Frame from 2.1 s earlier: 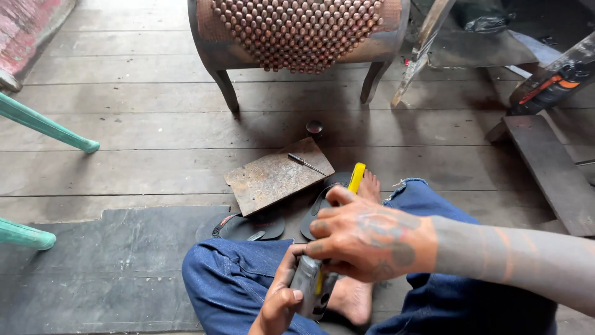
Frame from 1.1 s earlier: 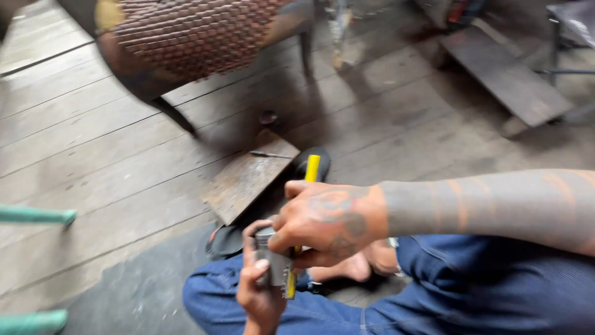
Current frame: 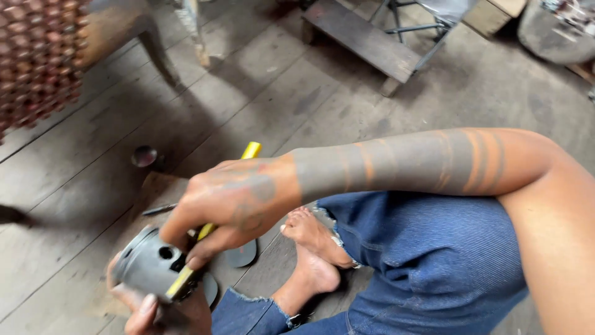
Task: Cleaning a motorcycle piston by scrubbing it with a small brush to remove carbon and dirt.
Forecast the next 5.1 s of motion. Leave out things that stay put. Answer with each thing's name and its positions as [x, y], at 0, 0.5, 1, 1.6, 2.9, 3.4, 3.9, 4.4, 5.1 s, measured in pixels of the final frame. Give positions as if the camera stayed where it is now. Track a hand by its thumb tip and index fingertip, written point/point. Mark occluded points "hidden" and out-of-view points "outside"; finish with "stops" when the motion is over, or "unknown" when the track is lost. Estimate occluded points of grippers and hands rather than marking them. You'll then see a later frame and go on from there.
gray metal piston: [152, 267] [222, 230] [229, 229] [236, 227] [247, 226] [239, 230] stops
small yellow-handled brush: [212, 224] [265, 192] [257, 163] [271, 167] [278, 159] [280, 177] [274, 162] [280, 169] [280, 174]
left hand: [199, 267]/[152, 302] [215, 263]/[197, 203] [221, 255]/[205, 199] [229, 252]/[214, 199] [229, 252]/[228, 197] [226, 260]/[215, 201] [221, 260]/[220, 201] [219, 258]/[224, 202] [249, 251]/[220, 204]
right hand: [201, 267]/[194, 254] [255, 222]/[259, 220] [240, 190]/[249, 182] [254, 202]/[262, 188] [255, 199]/[267, 182] [262, 214]/[272, 197] [254, 197]/[268, 182] [256, 208]/[269, 193] [254, 213]/[265, 198]

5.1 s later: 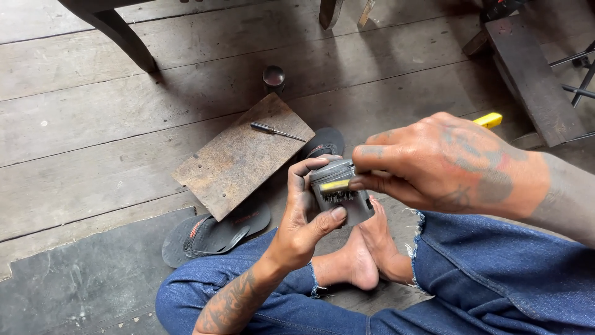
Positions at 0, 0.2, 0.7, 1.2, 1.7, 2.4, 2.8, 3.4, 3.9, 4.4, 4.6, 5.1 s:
gray metal piston: [341, 194] [342, 193] [341, 192] [325, 189] [331, 191] [344, 188] [349, 191] [345, 194] [346, 194] [326, 189] [317, 186] [303, 180]
small yellow-handled brush: [410, 154] [412, 151] [424, 133] [413, 120] [398, 129] [411, 118] [408, 130] [407, 142] [414, 141] [405, 131] [392, 131] [381, 124]
left hand: [340, 216]/[326, 161] [343, 215]/[327, 159] [340, 215]/[330, 160] [334, 229]/[306, 153] [346, 233]/[313, 152] [335, 220]/[325, 153] [343, 225]/[327, 160] [346, 233]/[320, 167] [346, 232]/[324, 166] [330, 221]/[305, 162] [317, 211]/[295, 156] [306, 199]/[283, 153]
right hand: [363, 182]/[382, 172] [362, 177]/[380, 167] [377, 164]/[392, 153] [403, 149]/[401, 131] [375, 170]/[379, 159] [386, 152]/[388, 143] [382, 166]/[385, 160] [381, 186]/[389, 176] [383, 185]/[394, 174] [372, 165]/[387, 155] [361, 165]/[371, 158] [350, 158]/[361, 148]

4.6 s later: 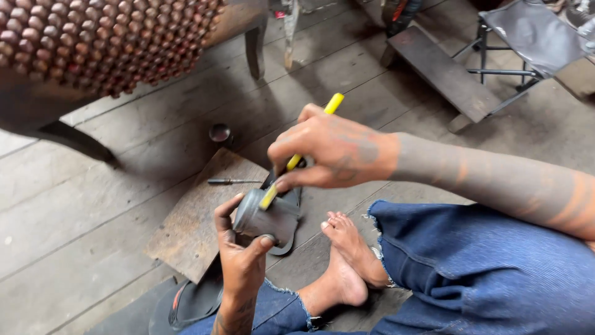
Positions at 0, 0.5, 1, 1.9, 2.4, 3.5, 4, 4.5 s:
gray metal piston: [267, 219] [255, 217] [255, 220] [260, 228] [259, 222] [247, 222] [269, 218] [273, 219]
small yellow-handled brush: [299, 154] [293, 150] [289, 152] [281, 182] [289, 171] [286, 171] [305, 182] [310, 170]
left hand: [272, 243]/[240, 198] [261, 234]/[231, 199] [262, 237]/[231, 201] [261, 248]/[232, 205] [262, 243]/[233, 203] [246, 249]/[225, 196] [269, 243]/[250, 190] [273, 245]/[255, 191]
right hand: [282, 191]/[290, 182] [276, 187]/[284, 176] [271, 188]/[284, 177] [270, 226]/[275, 209] [275, 208]/[280, 193] [266, 208]/[281, 194] [285, 214]/[298, 204] [288, 205]/[296, 197]

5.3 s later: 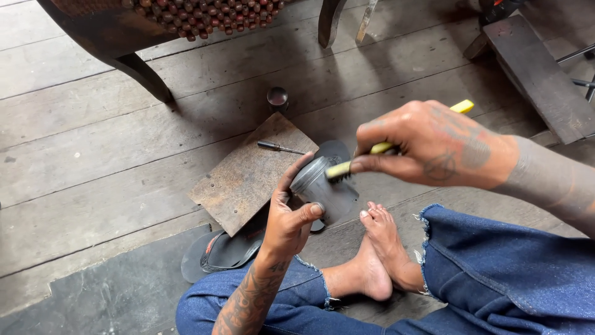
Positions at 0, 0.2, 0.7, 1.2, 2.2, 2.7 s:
small yellow-handled brush: [395, 142] [392, 139] [396, 139] [392, 145] [390, 157] [383, 155]
left hand: [322, 213]/[312, 158] [319, 214]/[307, 157] [321, 215]/[305, 158] [328, 218]/[310, 159] stops
right hand: [359, 169]/[376, 163] [356, 167]/[372, 161] [357, 167]/[377, 159] [352, 171]/[366, 162] [348, 186]/[362, 181] [339, 184]/[362, 175]

